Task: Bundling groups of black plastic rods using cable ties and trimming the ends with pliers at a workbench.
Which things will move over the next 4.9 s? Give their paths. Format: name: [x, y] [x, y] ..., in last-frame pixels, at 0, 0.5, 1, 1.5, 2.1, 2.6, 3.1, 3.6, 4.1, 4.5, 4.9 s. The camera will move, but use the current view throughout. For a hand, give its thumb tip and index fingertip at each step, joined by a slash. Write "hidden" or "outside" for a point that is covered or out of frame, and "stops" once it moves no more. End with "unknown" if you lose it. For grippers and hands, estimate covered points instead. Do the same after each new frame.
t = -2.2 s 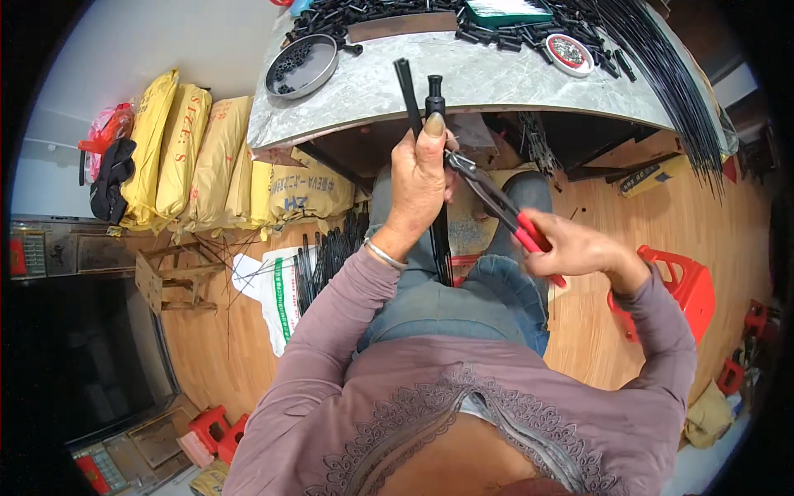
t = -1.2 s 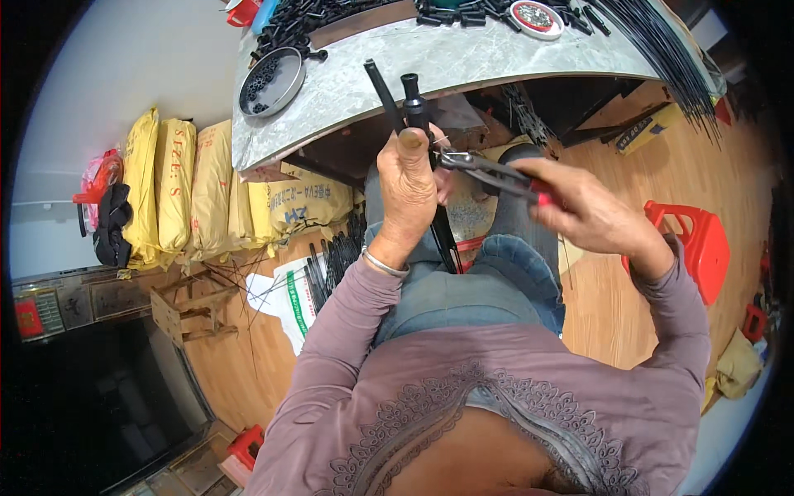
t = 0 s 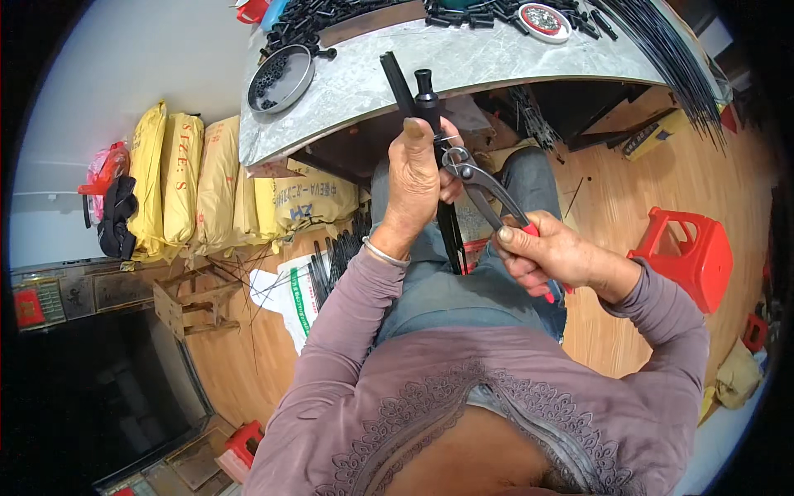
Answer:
red-handled pliers: [500, 211] [517, 159] [519, 144] [511, 160] [509, 199] [503, 204] [516, 207] [519, 204] [526, 215] [508, 217] [504, 203]
left hand: [409, 118]/[459, 146] [424, 117]/[467, 145] [418, 118]/[447, 136] [444, 115]/[443, 137] [441, 105]/[457, 135] [427, 118]/[457, 144] [423, 126]/[455, 146] [435, 137]/[452, 146] [426, 143]/[458, 152] [407, 141]/[454, 154] [402, 120]/[461, 152]
right hand: [498, 230]/[524, 258] [552, 194]/[568, 175] [571, 171]/[566, 142] [550, 186]/[546, 163] [526, 247]/[524, 233] [523, 252]/[530, 241] [542, 263]/[537, 242] [555, 255]/[543, 238] [564, 259]/[564, 255] [527, 249]/[511, 262] [521, 232]/[497, 226]

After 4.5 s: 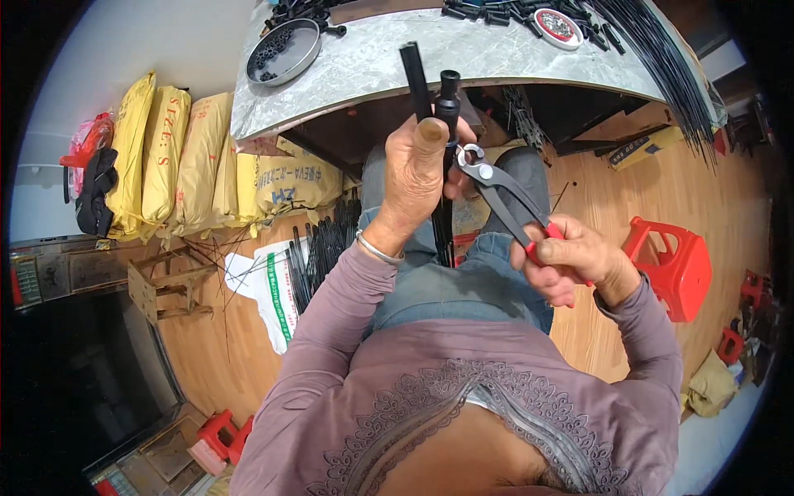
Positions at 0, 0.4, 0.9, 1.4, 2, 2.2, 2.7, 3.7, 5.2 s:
bundle of black plastic rods: [442, 159] [441, 152] [440, 148] [446, 148] [447, 131] [449, 133] [427, 140] [404, 151] [409, 149]
red-handled pliers: [514, 211] [511, 196] [496, 200] [554, 18] [551, 2] outside [493, 74] [458, 94] [459, 129]
left hand: [430, 121]/[467, 142] [425, 100]/[474, 141] [425, 91]/[466, 132] [425, 85]/[463, 121] [432, 77]/[466, 111] [431, 76]/[469, 108] [398, 88]/[444, 95] [378, 98]/[425, 103] [391, 98]/[427, 107]
right hand: [532, 243]/[513, 256] [528, 226]/[501, 219] [494, 223]/[503, 259] [560, 31]/[566, 32] [558, 15]/[565, 15] [552, 8]/[559, 19] [469, 74]/[461, 109] [418, 101]/[407, 106] [434, 102]/[432, 119]

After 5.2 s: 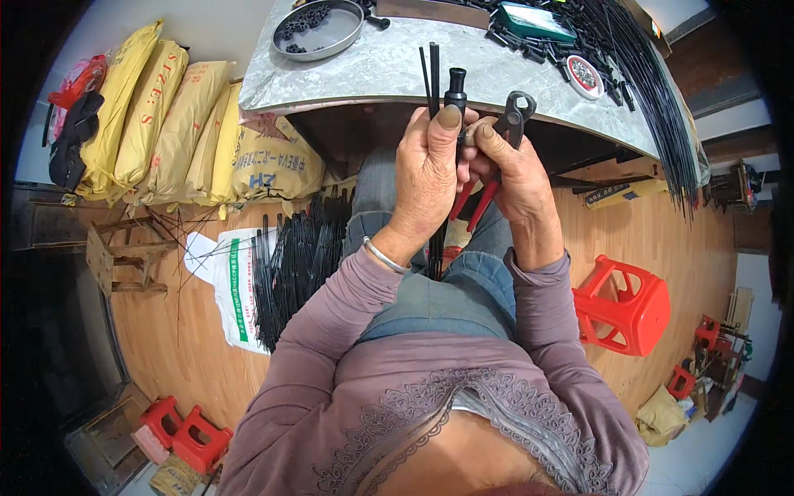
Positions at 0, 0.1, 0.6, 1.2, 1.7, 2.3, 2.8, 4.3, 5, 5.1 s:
bundle of black plastic rods: [448, 164] [448, 164] [447, 164] [449, 164] [429, 161] [455, 164] [458, 167] [458, 164] [397, 74] [403, 80]
red-handled pliers: [499, 155] [499, 155] [498, 156] [509, 148] [479, 261] [514, 228] [531, 227] [514, 173] [523, 76] [523, 76]
left hand: [450, 109]/[470, 126] [451, 111]/[471, 127] [452, 111]/[471, 128] [459, 111]/[479, 129] [409, 92]/[455, 135] [446, 99]/[484, 157] [449, 104]/[489, 156] [449, 90]/[483, 144] outside outside/[289, 2]
right hand: [483, 123]/[473, 139] [482, 126]/[465, 134] [479, 127]/[466, 137] [476, 125]/[462, 129] [463, 248]/[452, 262] [500, 232]/[490, 237] [523, 227]/[498, 222] [512, 194]/[520, 180] [484, 141]/[485, 128] [476, 177]/[469, 161]

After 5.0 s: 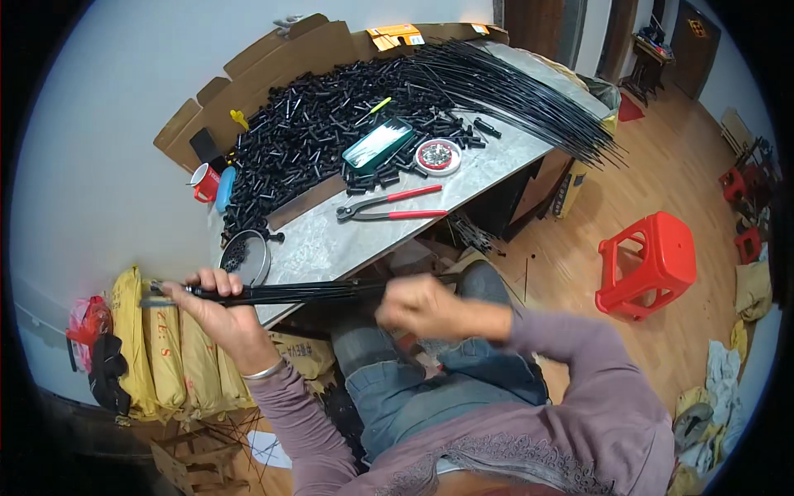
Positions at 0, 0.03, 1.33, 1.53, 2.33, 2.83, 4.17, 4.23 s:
bundle of black plastic rods: [292, 294] [301, 291] [396, 327] [393, 332] [405, 336] [403, 341] [409, 344] [409, 343]
left hand: [172, 282]/[203, 278] [176, 286]/[207, 283] [372, 296]/[385, 278] [376, 309]/[377, 291] [371, 309]/[383, 294] [362, 289]/[378, 291] [379, 288]/[393, 289] [377, 288]/[392, 290]
right hand: [383, 289]/[380, 277] [391, 319]/[384, 309] [400, 317]/[407, 306] [390, 316]/[399, 310] [402, 289]/[387, 283] [396, 295]/[391, 288] [408, 309]/[415, 300] [406, 306]/[408, 299]

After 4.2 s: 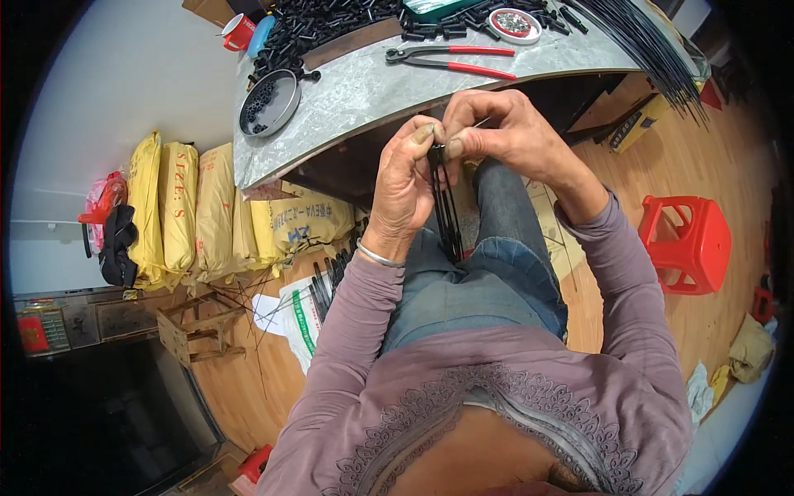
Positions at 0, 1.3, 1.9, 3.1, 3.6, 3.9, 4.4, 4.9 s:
bundle of black plastic rods: [445, 205] [454, 200] [455, 202] [466, 201] [442, 201] [430, 185] [412, 177] [413, 177]
left hand: [420, 129]/[437, 136] [426, 126]/[435, 122] [421, 130]/[429, 124] [461, 131]/[462, 132] [434, 130]/[436, 137] [363, 122]/[372, 120] [284, 118]/[283, 115] [313, 83]/[326, 80]
right hand: [453, 156]/[456, 149] [432, 156]/[448, 124] [447, 142]/[444, 127] [478, 121]/[475, 129] [441, 163]/[438, 147] [431, 162]/[427, 152] [412, 147]/[416, 146] [409, 148]/[410, 150]

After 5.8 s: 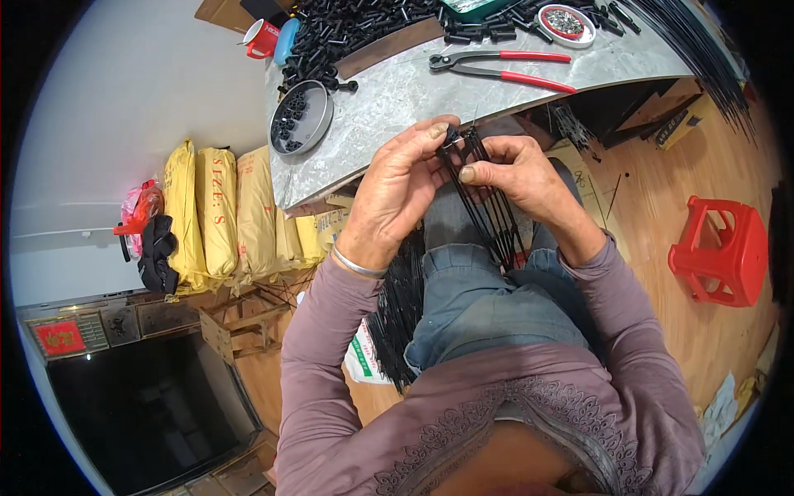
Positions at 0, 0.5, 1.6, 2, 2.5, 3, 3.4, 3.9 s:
bundle of black plastic rods: [485, 201] [488, 207] [487, 214] [491, 212] [485, 225] [479, 239] [484, 244] [468, 246]
small black plastic ring cap: [449, 134] [447, 133] [464, 152] [473, 147] [450, 155] [432, 178] [442, 180] [415, 177]
left hand: [432, 130]/[451, 120] [454, 146]/[456, 122] [453, 164]/[469, 138] [465, 159]/[491, 147] [470, 159]/[454, 146] [453, 191]/[450, 168] [472, 198]/[473, 190] [362, 171]/[437, 177]
right hand: [464, 175]/[463, 173] [463, 168]/[464, 171] [470, 184]/[484, 182] [472, 195]/[484, 196] [463, 188]/[481, 195] [465, 198]/[465, 197] [470, 199]/[471, 204] [463, 183]/[467, 144]

